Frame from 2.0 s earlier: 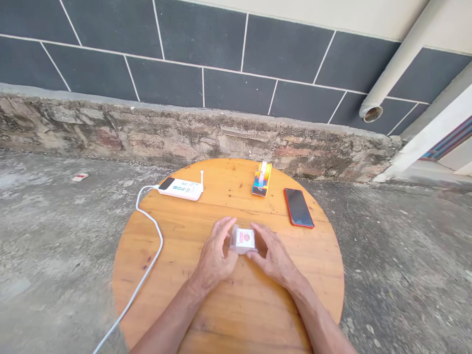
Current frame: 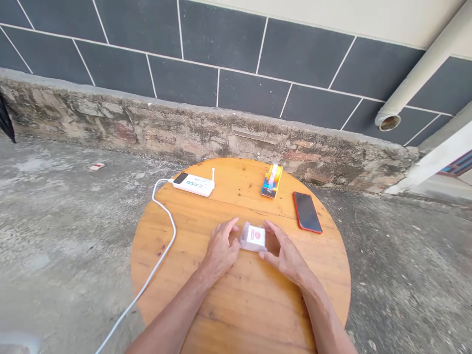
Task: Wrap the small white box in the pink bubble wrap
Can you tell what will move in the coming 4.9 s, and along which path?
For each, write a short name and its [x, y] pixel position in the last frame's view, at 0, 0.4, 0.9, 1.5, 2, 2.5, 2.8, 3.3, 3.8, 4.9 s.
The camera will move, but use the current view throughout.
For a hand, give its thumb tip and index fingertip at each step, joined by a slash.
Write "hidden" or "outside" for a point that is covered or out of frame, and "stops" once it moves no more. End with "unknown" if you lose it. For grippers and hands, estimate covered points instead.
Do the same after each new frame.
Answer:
left hand: [233, 241]/[239, 220] [237, 242]/[243, 218] [234, 242]/[243, 220] [239, 247]/[244, 217] [240, 250]/[244, 217] [231, 235]/[229, 212] [233, 234]/[234, 221] [240, 250]/[242, 219] [244, 250]/[245, 222] [253, 248]/[250, 225]
right hand: [262, 252]/[265, 222] [261, 249]/[264, 222] [259, 249]/[260, 224] [256, 250]/[260, 224] [255, 251]/[257, 225] [278, 235]/[278, 220] [275, 236]/[273, 227] [258, 254]/[260, 226] [266, 245]/[262, 235] [264, 237]/[260, 242]

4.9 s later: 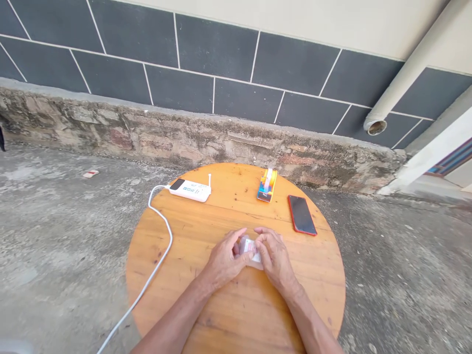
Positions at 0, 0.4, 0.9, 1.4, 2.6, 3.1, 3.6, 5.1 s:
small white box with red logo: [251, 251] [253, 254] [257, 260] [257, 271] [250, 280] [252, 279] [255, 275] [250, 266]
pink bubble wrap sheet: [250, 252] [252, 255] [255, 257] [255, 258] [250, 264] [254, 262] [260, 261] [250, 265]
left hand: [249, 252]/[246, 230] [249, 260]/[251, 231] [249, 270]/[254, 230] [253, 256]/[245, 222] [246, 239]/[245, 243] [242, 237]/[243, 243] [239, 236]/[237, 239] [218, 237]/[218, 243]
right hand: [260, 240]/[256, 246] [263, 235]/[262, 245] [265, 229]/[265, 236] [268, 216]/[269, 225] [257, 229]/[266, 238] [268, 235]/[269, 241] [283, 235]/[285, 240] [263, 330]/[260, 337]

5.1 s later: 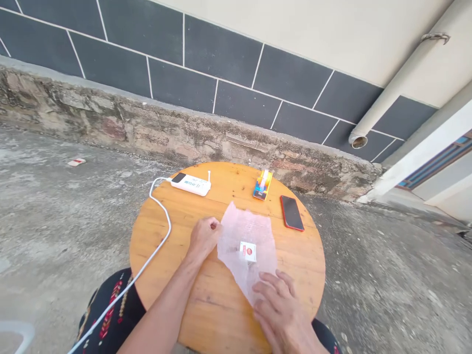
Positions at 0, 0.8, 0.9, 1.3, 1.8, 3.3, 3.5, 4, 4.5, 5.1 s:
small white box with red logo: [247, 253] [247, 253] [247, 253] [247, 253] [246, 254] [300, 259] stops
pink bubble wrap sheet: [247, 252] [239, 262] [239, 262] [240, 261] [240, 261] [240, 260] [244, 251] [243, 245] stops
left hand: [218, 228]/[218, 233] [216, 229]/[221, 221] [215, 230]/[221, 218] [216, 232]/[223, 219] [218, 231]/[224, 223] [221, 232]/[226, 224] [230, 236]/[239, 229] [230, 246]/[240, 236] stops
right hand: [258, 303]/[255, 309] [216, 340]/[216, 310] [222, 338]/[220, 317] [262, 274]/[260, 256] [251, 266]/[253, 243] [250, 280]/[243, 260] [240, 266]/[240, 243] [249, 267]/[247, 246] [250, 286]/[243, 267] [314, 295]/[316, 279]

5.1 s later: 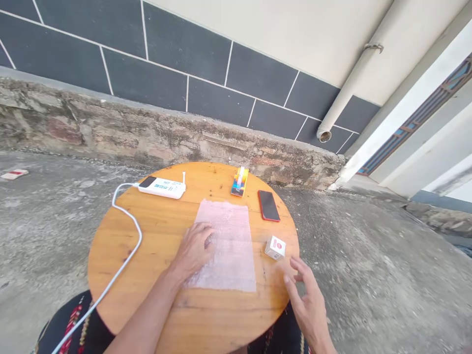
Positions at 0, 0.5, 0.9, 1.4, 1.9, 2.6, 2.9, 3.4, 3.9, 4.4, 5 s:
small white box with red logo: [276, 248] [269, 247] [221, 241] stops
pink bubble wrap sheet: [223, 245] [223, 245] [223, 245] [223, 245] [223, 245] [220, 236] [220, 230] [220, 232] [221, 229] [224, 230] [221, 235]
left hand: [206, 244]/[217, 234] [195, 232]/[205, 229] [195, 233]/[206, 230] [200, 234]/[206, 233] [200, 235]/[206, 233] [212, 237]/[216, 233] [214, 254]/[220, 247] [205, 256]/[212, 260] [210, 242]/[214, 245] [219, 235]/[216, 239] [218, 240]/[212, 243]
right hand: [288, 278]/[289, 263] [268, 253]/[271, 238] [224, 248]/[224, 230] [223, 251]/[223, 232] [225, 253]/[225, 229] [236, 263]/[228, 269] [235, 248]/[231, 255] [229, 249]/[220, 233] [237, 240]/[231, 226] [240, 237]/[239, 231] [245, 246]/[243, 239]

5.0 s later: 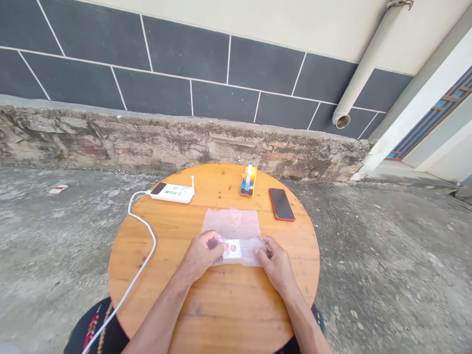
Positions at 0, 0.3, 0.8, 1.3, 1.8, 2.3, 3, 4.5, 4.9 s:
left hand: [228, 245]/[223, 248] [226, 244]/[221, 248] [226, 245]/[222, 248] [227, 245]/[222, 249] [220, 244]/[213, 251] [202, 262]/[198, 259] [209, 252]/[203, 253] [226, 254]/[232, 255] [224, 260]/[236, 256]
right hand: [257, 250]/[255, 242] [264, 245]/[264, 238] [236, 220]/[234, 225] [243, 251]/[235, 246] [234, 258]/[227, 255] [232, 256]/[228, 255] [231, 255]/[227, 254] [239, 253]/[228, 235] [241, 254]/[228, 236]

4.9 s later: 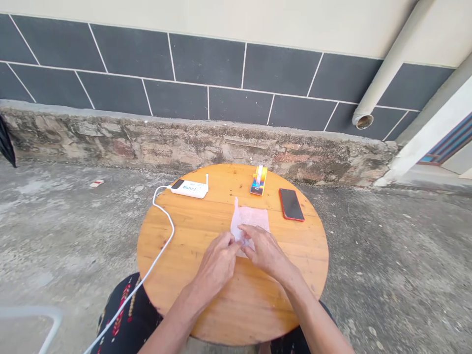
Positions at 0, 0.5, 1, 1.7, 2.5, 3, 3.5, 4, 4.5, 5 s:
left hand: [233, 250]/[244, 248] [232, 250]/[244, 251] [232, 249]/[243, 251] [233, 248]/[242, 254] [234, 248]/[241, 254] [234, 247]/[244, 254] [233, 248]/[240, 245] [239, 242]/[241, 245] [236, 247]/[242, 251] [236, 248]/[246, 242]
right hand: [249, 247]/[238, 229] [282, 244]/[282, 243] [264, 252]/[266, 252] [260, 247]/[268, 254] [250, 239]/[252, 245] [244, 247]/[239, 242] [247, 250]/[241, 229] [247, 255]/[243, 224] [262, 235]/[252, 223] [260, 232]/[255, 234]

